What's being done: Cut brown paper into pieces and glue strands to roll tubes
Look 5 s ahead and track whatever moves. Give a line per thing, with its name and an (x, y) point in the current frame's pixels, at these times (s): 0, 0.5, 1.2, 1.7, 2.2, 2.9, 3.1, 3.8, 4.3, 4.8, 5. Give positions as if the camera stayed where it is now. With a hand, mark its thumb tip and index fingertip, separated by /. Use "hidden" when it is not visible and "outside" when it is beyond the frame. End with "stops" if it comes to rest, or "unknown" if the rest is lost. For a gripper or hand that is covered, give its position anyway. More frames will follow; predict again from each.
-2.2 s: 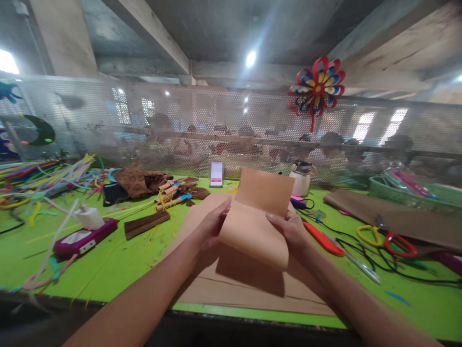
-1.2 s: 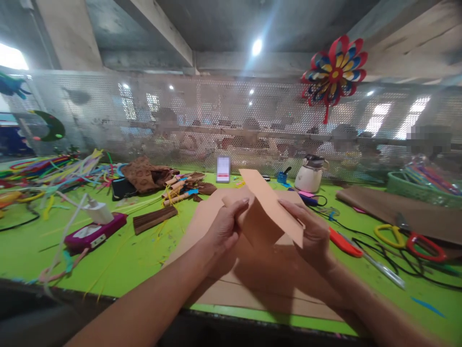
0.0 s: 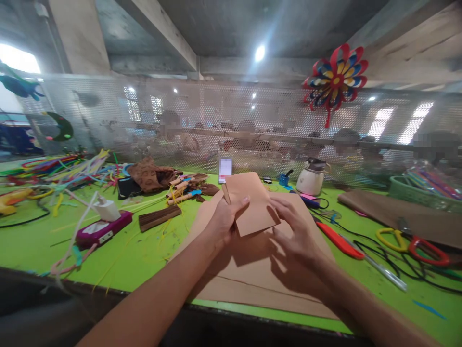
folded brown paper strip: (250, 204) (264, 215) (271, 211) (273, 220) (277, 227) (277, 217) (277, 217) (277, 221) (277, 218) stops
left hand: (253, 199)/(251, 191) (270, 219)/(265, 201) (274, 221)/(271, 210) (277, 225)/(277, 214) (282, 227)/(277, 214) (280, 224)/(276, 215) (279, 222)/(275, 213) (274, 218)/(280, 209) (273, 210)/(273, 203) stops
right hand: (275, 227)/(270, 202) (270, 219)/(262, 218) (271, 226)/(273, 215) (288, 208)/(281, 201) (287, 207)/(285, 205) (285, 218)/(278, 210) (281, 222)/(273, 212) (279, 218)/(274, 212) (278, 217)/(274, 212) (278, 215)/(273, 207) (277, 215)/(274, 208)

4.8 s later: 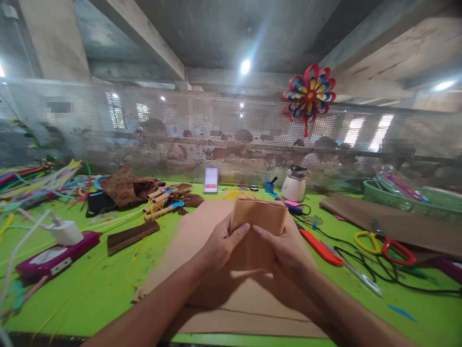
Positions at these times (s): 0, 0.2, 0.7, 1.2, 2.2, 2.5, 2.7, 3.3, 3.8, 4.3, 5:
folded brown paper strip: (256, 232) (258, 230) (257, 233) (255, 233) (257, 235) (253, 232) (250, 230) (259, 220) (258, 221) (260, 219) (256, 215)
left hand: (253, 226)/(253, 216) (255, 226)/(255, 216) (250, 222)/(252, 224) (248, 222)/(253, 226) (245, 220)/(250, 219) (242, 217)/(248, 222) (240, 214)/(246, 219) (249, 225)/(247, 230) (249, 230)/(239, 239) (249, 226)/(247, 233) (243, 221)/(243, 230)
right hand: (258, 229)/(255, 219) (258, 229)/(256, 220) (256, 227)/(257, 219) (261, 229)/(256, 221) (256, 231)/(255, 221) (255, 233)/(253, 229) (252, 234)/(253, 231) (259, 225)/(260, 219) (260, 224)/(260, 220) (264, 223)/(260, 218) (258, 228)/(253, 221)

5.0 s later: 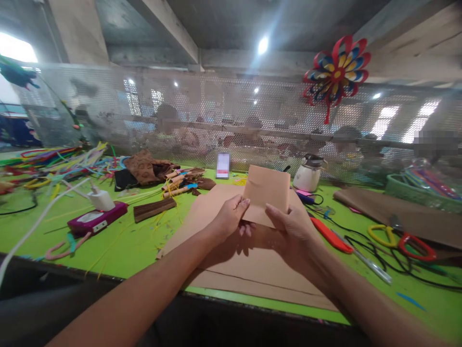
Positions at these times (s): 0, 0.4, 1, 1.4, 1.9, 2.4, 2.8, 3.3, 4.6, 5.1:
folded brown paper strip: (266, 196) (267, 199) (273, 201) (270, 204) (271, 206) (271, 208) (269, 207) (272, 208) (269, 212) (266, 213)
left hand: (254, 200)/(253, 209) (254, 201)/(253, 209) (256, 202)/(260, 207) (255, 204)/(256, 212) (257, 208)/(257, 215) (256, 210)/(257, 215) (254, 209)/(257, 215) (255, 209)/(258, 217) (253, 206)/(254, 214) (255, 206)/(253, 215)
right hand: (268, 207)/(263, 202) (275, 204)/(269, 200) (286, 195)/(282, 194) (283, 197)/(280, 196) (283, 200)/(282, 197) (281, 202)/(279, 199) (280, 202)/(277, 198) (280, 203)/(278, 201) (271, 212)/(272, 206) (267, 215)/(263, 204)

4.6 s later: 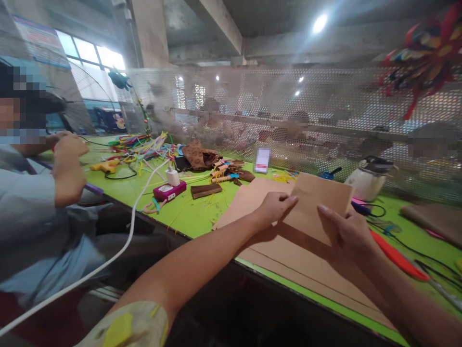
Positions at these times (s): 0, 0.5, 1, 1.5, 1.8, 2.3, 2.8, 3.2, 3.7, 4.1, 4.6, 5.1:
left hand: (301, 199)/(298, 207) (304, 199)/(299, 207) (302, 199)/(296, 208) (300, 199)/(294, 209) (298, 200)/(295, 210) (299, 200)/(295, 210) (298, 202)/(293, 211) (300, 199)/(296, 208) (300, 199)/(295, 208) (301, 198)/(295, 208) (302, 196)/(297, 205) (304, 187)/(300, 189)
right hand: (320, 209)/(320, 203) (319, 210)/(311, 199) (317, 210)/(309, 201) (315, 210)/(308, 199) (316, 211)/(307, 201) (316, 211)/(310, 200) (313, 213)/(307, 203) (315, 211)/(309, 200) (315, 211)/(308, 201) (317, 210)/(311, 198) (319, 209)/(312, 199) (313, 208)/(309, 202)

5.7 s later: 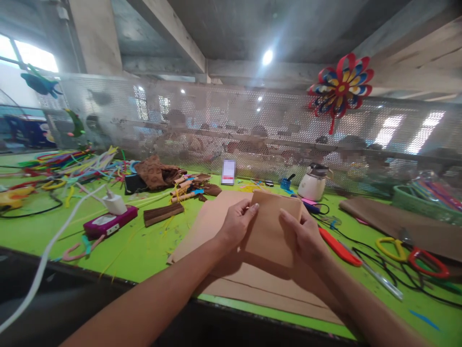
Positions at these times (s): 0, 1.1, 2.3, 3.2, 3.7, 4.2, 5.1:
folded brown paper strip: (271, 228) (265, 236) (268, 241) (265, 239) (260, 237) (257, 241) (252, 242)
left hand: (263, 206)/(262, 210) (258, 204)/(255, 211) (261, 207)/(259, 202) (252, 213)/(253, 211) (245, 217)/(249, 214) unknown
right hand: (283, 212)/(280, 210) (280, 211)/(282, 205) (281, 211)/(282, 205) (273, 217)/(276, 209) (258, 243)/(252, 232) (250, 253)/(246, 239) (255, 237)/(249, 239)

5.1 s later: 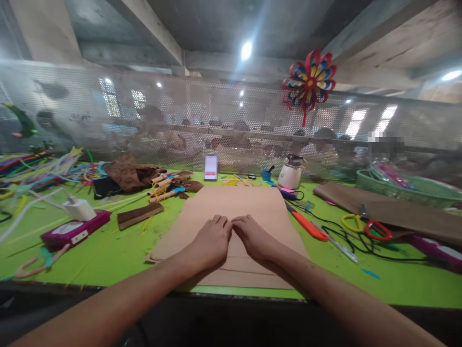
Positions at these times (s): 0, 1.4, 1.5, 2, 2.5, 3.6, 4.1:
folded brown paper strip: (232, 233) (239, 234) (239, 234) (239, 233) (239, 233) (244, 234) (238, 234)
right hand: (235, 229)/(230, 231) (252, 235)/(246, 227) (251, 235)/(246, 227) (252, 232)/(247, 227) (254, 246)/(253, 247) (254, 251)/(251, 234) (255, 255)/(252, 233)

